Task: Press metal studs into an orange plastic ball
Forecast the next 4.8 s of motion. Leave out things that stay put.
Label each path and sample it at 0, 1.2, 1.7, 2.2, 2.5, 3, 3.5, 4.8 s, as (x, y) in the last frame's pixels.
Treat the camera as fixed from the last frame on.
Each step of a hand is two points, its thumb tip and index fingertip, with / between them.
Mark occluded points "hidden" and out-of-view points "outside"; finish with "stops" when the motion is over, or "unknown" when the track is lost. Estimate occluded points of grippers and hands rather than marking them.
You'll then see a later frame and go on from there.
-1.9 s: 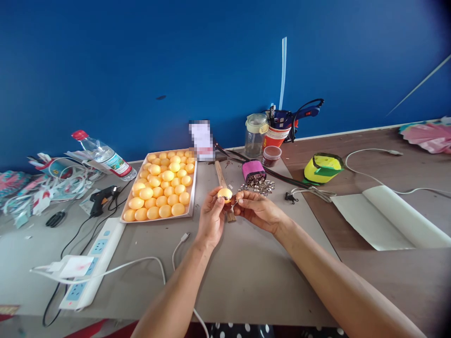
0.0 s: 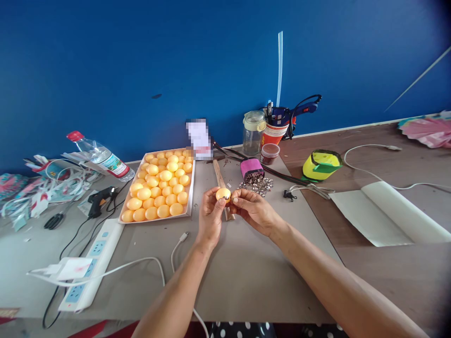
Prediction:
left hand: (223, 198)/(218, 191) (226, 202)/(221, 193) (220, 196)/(220, 188) (223, 197)/(221, 187) (224, 196)/(222, 189) (226, 198)/(225, 190) (227, 199)/(228, 193) (224, 197)/(229, 194)
right hand: (233, 198)/(236, 202) (231, 200)/(237, 202) (238, 193)/(242, 195) (235, 197)/(237, 194) (233, 198)/(234, 196) (234, 202)/(225, 195) (233, 202)/(226, 196) (235, 203)/(230, 196)

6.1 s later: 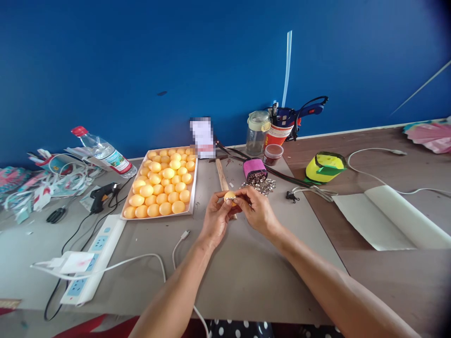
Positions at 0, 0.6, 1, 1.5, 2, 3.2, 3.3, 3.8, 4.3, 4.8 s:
right hand: (237, 199)/(234, 198) (238, 199)/(235, 193) (239, 202)/(233, 193) (240, 203)/(233, 193) (239, 201)/(233, 196) (239, 204)/(237, 206) (238, 204)/(238, 206) (238, 204)/(241, 207) stops

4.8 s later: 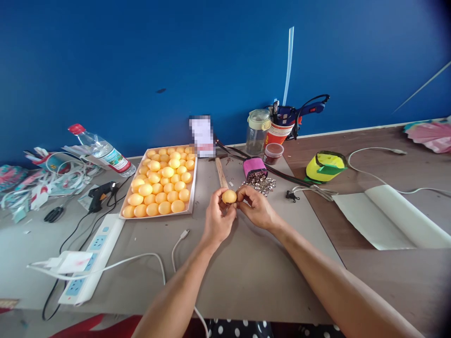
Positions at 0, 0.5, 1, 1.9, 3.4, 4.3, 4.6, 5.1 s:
left hand: (235, 204)/(228, 192) (236, 205)/(226, 191) (236, 206)/(229, 192) (229, 195)/(227, 189) (236, 202)/(234, 189) (235, 201)/(233, 188) (237, 203)/(231, 189) (228, 197)/(226, 187)
right hand: (240, 203)/(241, 203) (236, 203)/(239, 197) (236, 203)/(238, 197) (236, 199)/(233, 190) (241, 199)/(235, 191) (237, 195)/(236, 190) (235, 197)/(236, 193) (256, 187)/(252, 187)

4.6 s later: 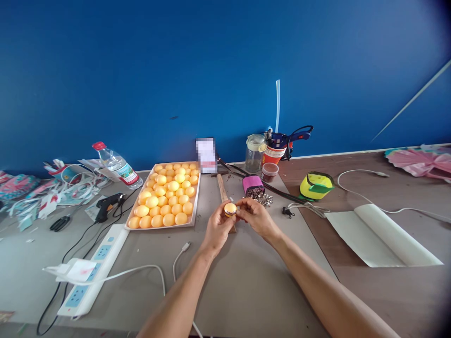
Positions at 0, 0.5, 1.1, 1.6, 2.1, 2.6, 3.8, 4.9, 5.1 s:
small metal stud: hidden hidden hidden hidden (247, 201) (239, 206) (236, 209) hidden hidden
left hand: (238, 216)/(232, 203) (229, 210)/(227, 201) stops
right hand: (236, 210)/(236, 207) (255, 203)/(251, 202) (256, 206)/(251, 201) (252, 208)/(249, 208) (252, 203)/(248, 204) (244, 205)/(243, 203) (237, 210)/(239, 212) stops

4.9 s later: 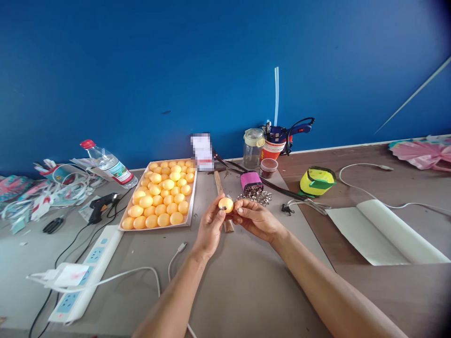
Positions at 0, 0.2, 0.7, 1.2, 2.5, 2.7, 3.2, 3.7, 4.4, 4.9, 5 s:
right hand: (240, 210)/(239, 210) (237, 209)/(237, 210) (233, 209)/(234, 212) (233, 209)/(234, 212) (234, 211)/(238, 211) (233, 212)/(237, 213) (231, 212)/(237, 213) (250, 203)/(245, 201) (249, 205)/(246, 206) stops

